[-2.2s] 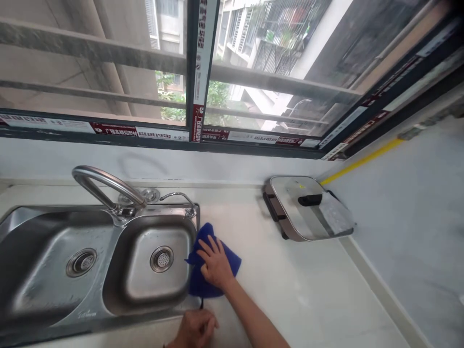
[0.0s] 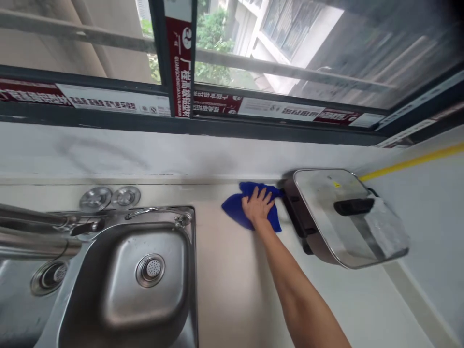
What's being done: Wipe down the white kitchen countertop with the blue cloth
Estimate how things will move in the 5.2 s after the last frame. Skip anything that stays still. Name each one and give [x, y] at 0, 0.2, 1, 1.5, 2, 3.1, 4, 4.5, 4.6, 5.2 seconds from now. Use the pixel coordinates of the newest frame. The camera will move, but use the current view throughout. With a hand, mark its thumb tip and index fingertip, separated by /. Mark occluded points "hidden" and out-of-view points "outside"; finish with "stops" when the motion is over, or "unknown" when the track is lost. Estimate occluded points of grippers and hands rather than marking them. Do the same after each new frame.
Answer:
blue cloth: [252, 207] [228, 208] [218, 313] outside outside outside outside outside outside outside
right hand: [247, 198]/[257, 188] [224, 200]/[231, 187] [211, 309]/[198, 285] outside outside outside outside outside outside unknown

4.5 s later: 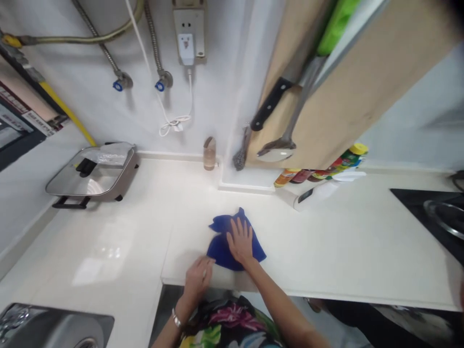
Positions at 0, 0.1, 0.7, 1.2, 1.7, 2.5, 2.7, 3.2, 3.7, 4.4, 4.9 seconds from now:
blue cloth: [235, 242] [237, 240] [251, 238] [251, 233] [271, 232] [273, 230] [286, 243] [333, 246] [329, 250] [229, 240] [251, 231]
left hand: [210, 264]/[215, 261] [222, 257]/[225, 248] [234, 263]/[235, 248] [266, 233]/[266, 219] [292, 239]/[290, 220] [285, 238]/[287, 221] [300, 250]/[306, 233] [355, 259]/[357, 239] [348, 264]/[355, 247] [240, 236]/[235, 223] [265, 226]/[258, 212]
right hand: [230, 234]/[233, 220] [234, 234]/[238, 219] [270, 240]/[268, 227] [323, 268]/[325, 253] [321, 267]/[322, 252] [327, 267]/[328, 249] [342, 272]/[344, 254] [397, 276]/[387, 267] [390, 274]/[382, 266] stops

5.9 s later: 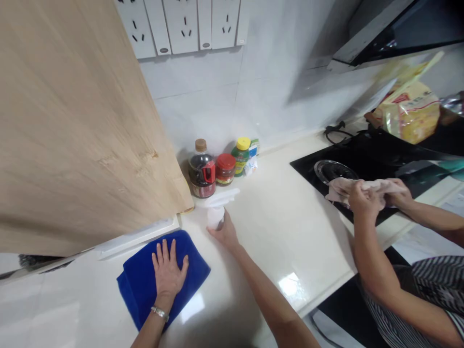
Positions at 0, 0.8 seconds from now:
white spray bottle: [216, 213] [220, 193]
right hand: [209, 229]/[222, 208] [276, 273]/[276, 255]

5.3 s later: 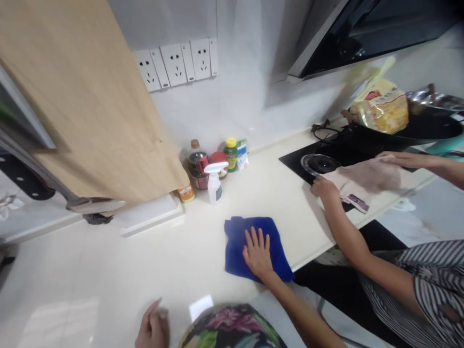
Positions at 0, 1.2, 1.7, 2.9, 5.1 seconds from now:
blue cloth: [256, 249] [188, 269] [187, 253] [197, 248] [98, 268]
left hand: [158, 308]/[161, 301] [188, 266]/[184, 250] [205, 247]/[200, 232] [218, 246]/[214, 231] [117, 258]/[115, 246]
right hand: [244, 247]/[245, 231] [265, 255]/[260, 248] [264, 255]/[261, 248] [266, 248]/[261, 242] [263, 265]/[264, 251]

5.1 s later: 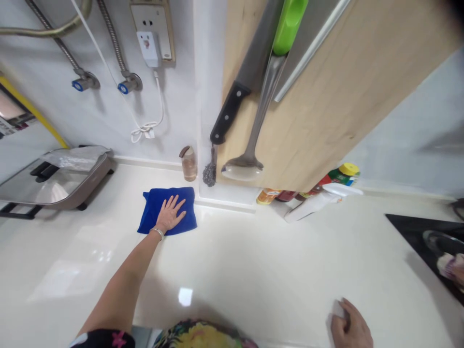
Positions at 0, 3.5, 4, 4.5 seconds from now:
blue cloth: [168, 211] [167, 262] [148, 268] [164, 215]
left hand: [184, 212]/[184, 201] [187, 272]/[194, 252] [167, 271]/[175, 252] [181, 214]/[181, 202]

